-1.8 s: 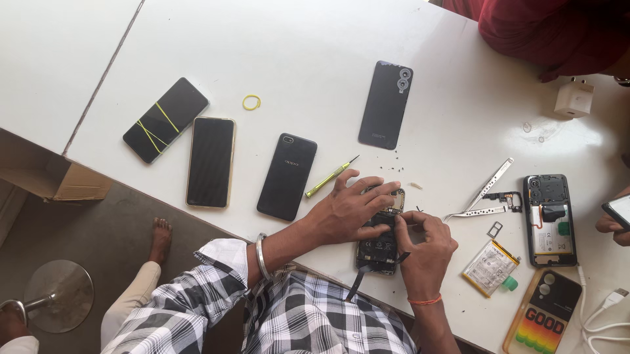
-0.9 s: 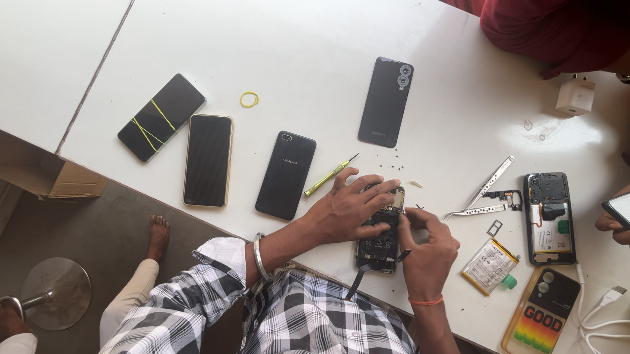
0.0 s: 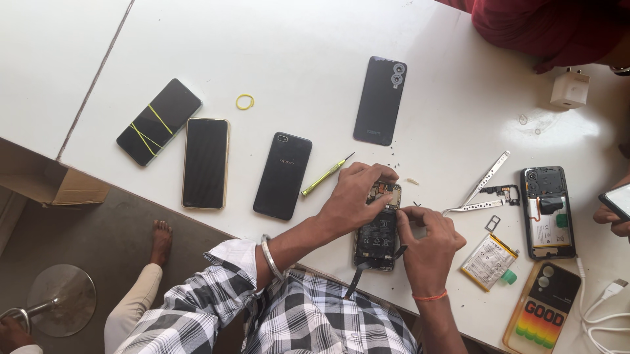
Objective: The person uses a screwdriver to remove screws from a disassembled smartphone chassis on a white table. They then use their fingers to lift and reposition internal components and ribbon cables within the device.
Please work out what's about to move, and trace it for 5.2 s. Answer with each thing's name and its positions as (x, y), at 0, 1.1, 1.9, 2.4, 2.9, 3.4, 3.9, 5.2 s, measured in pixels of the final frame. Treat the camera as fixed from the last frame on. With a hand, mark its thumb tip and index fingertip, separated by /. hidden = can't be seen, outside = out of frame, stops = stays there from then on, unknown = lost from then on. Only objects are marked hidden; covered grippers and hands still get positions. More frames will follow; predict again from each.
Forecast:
left hand: (390, 199)/(393, 178) (394, 205)/(397, 166) (390, 205)/(395, 162) (388, 203)/(395, 160) (362, 247)/(362, 203) (373, 212)/(369, 183) (380, 219)/(386, 188) (381, 210)/(384, 184)
right hand: (399, 215)/(404, 214) (396, 219)/(401, 212) (393, 219)/(399, 212) (393, 220)/(398, 213) (385, 246)/(398, 224) (410, 214)/(411, 198) (389, 229)/(396, 211) (379, 231)/(396, 205)

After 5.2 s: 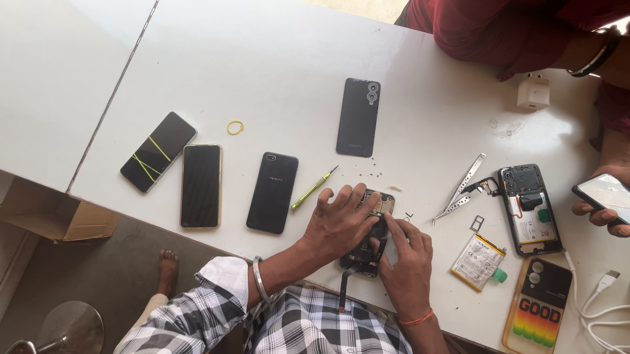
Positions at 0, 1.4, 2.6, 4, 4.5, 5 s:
long black ribbon cable: (344, 289) (338, 277) (342, 264) (362, 224) (356, 232) (367, 225)
curved metal tweezers: (454, 206) (464, 201) (466, 209) stops
left hand: (374, 221)/(375, 195) (346, 265)/(356, 261) (339, 270)/(345, 254) (361, 241)/(359, 205) (363, 240)/(353, 225) (374, 247)/(366, 218)
right hand: (373, 242)/(387, 215) (412, 222)/(422, 217) (367, 271)/(364, 253) (375, 238)/(380, 228) (372, 243)/(375, 242) (382, 221)/(395, 219)

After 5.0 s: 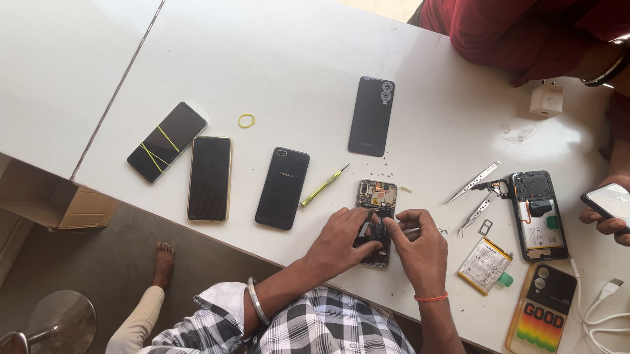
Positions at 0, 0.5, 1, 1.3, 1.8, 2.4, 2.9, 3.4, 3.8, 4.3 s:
long black ribbon cable: (374, 224) (376, 225) (376, 225) (376, 226) (372, 226) (367, 223) (367, 224) (366, 224) (363, 228) (362, 226)
left hand: (378, 247)/(372, 218) (378, 246)/(374, 210) (379, 248)/(374, 209) (377, 249)/(378, 206) (365, 231)/(365, 224) (367, 243)/(358, 208) (366, 243)/(357, 194) (360, 207)/(360, 199) (361, 209)/(360, 203) (360, 209)/(359, 206)
right hand: (387, 222)/(399, 220) (387, 224)/(389, 208) (387, 227)/(391, 207) (387, 231)/(391, 209) (377, 232)/(386, 216) (369, 208)/(376, 194) (371, 210)/(375, 201) (372, 220)/(379, 214) (366, 216)/(375, 208) (368, 215)/(373, 212)

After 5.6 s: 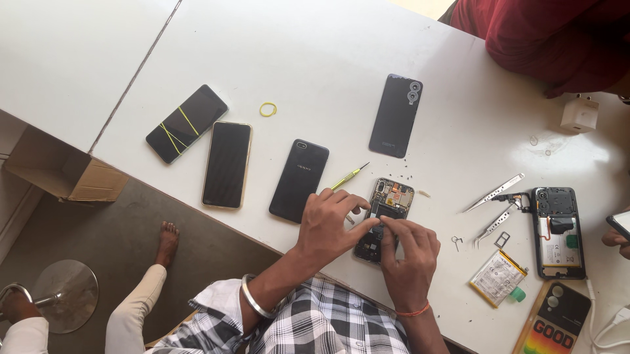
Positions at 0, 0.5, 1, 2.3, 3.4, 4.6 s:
left hand: (373, 223)/(365, 210) (371, 214)/(374, 202) (370, 221)/(378, 200) (366, 228)/(375, 198) (366, 227)/(373, 198) (363, 237)/(372, 218)
right hand: (385, 230)/(385, 217) (374, 242)/(378, 218) (373, 242)/(378, 220) (380, 231)/(386, 210) (381, 219)/(389, 197) (386, 231)/(391, 210)

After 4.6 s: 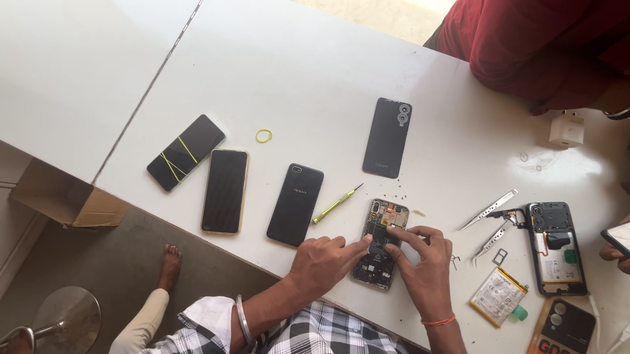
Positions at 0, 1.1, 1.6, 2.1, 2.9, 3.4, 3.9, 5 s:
left hand: (363, 256)/(371, 238) (367, 260)/(369, 254) (365, 235)/(360, 215) (366, 240)/(370, 217) (363, 239)/(365, 208) (364, 239)/(367, 214) stops
right hand: (386, 249)/(390, 228) (375, 267)/(379, 256) (382, 226)/(385, 214) (382, 229)/(383, 219) (384, 235)/(380, 218) (382, 236)/(380, 219) (386, 237)/(402, 214) (385, 236)/(396, 215)

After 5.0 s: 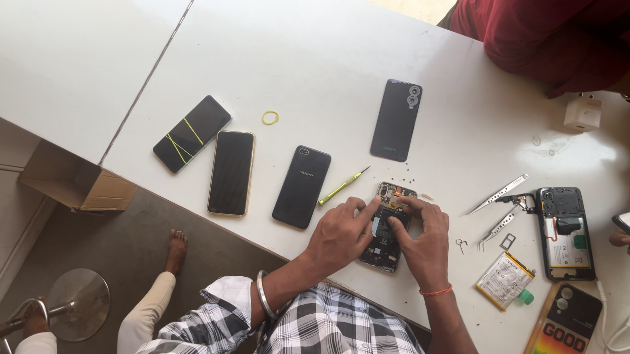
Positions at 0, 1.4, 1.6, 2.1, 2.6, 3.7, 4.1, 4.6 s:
yellow-green screwdriver: (344, 186) (344, 186) (344, 186) (348, 182) (455, 257) (451, 250) (464, 262) (458, 265)
left hand: (370, 226)/(377, 198) (368, 224)/(377, 198) (368, 221)/(374, 187) (355, 179)/(351, 177) (412, 233)/(409, 229) (395, 226)/(402, 216) (392, 223)/(397, 210) (394, 229)/(387, 221)
right hand: (390, 222)/(402, 201) (392, 220)/(404, 200) (430, 231)/(429, 225) (439, 269)/(444, 264) (474, 265)/(470, 254) (472, 255)/(470, 246) (483, 272)/(487, 265) (468, 270)/(478, 266)

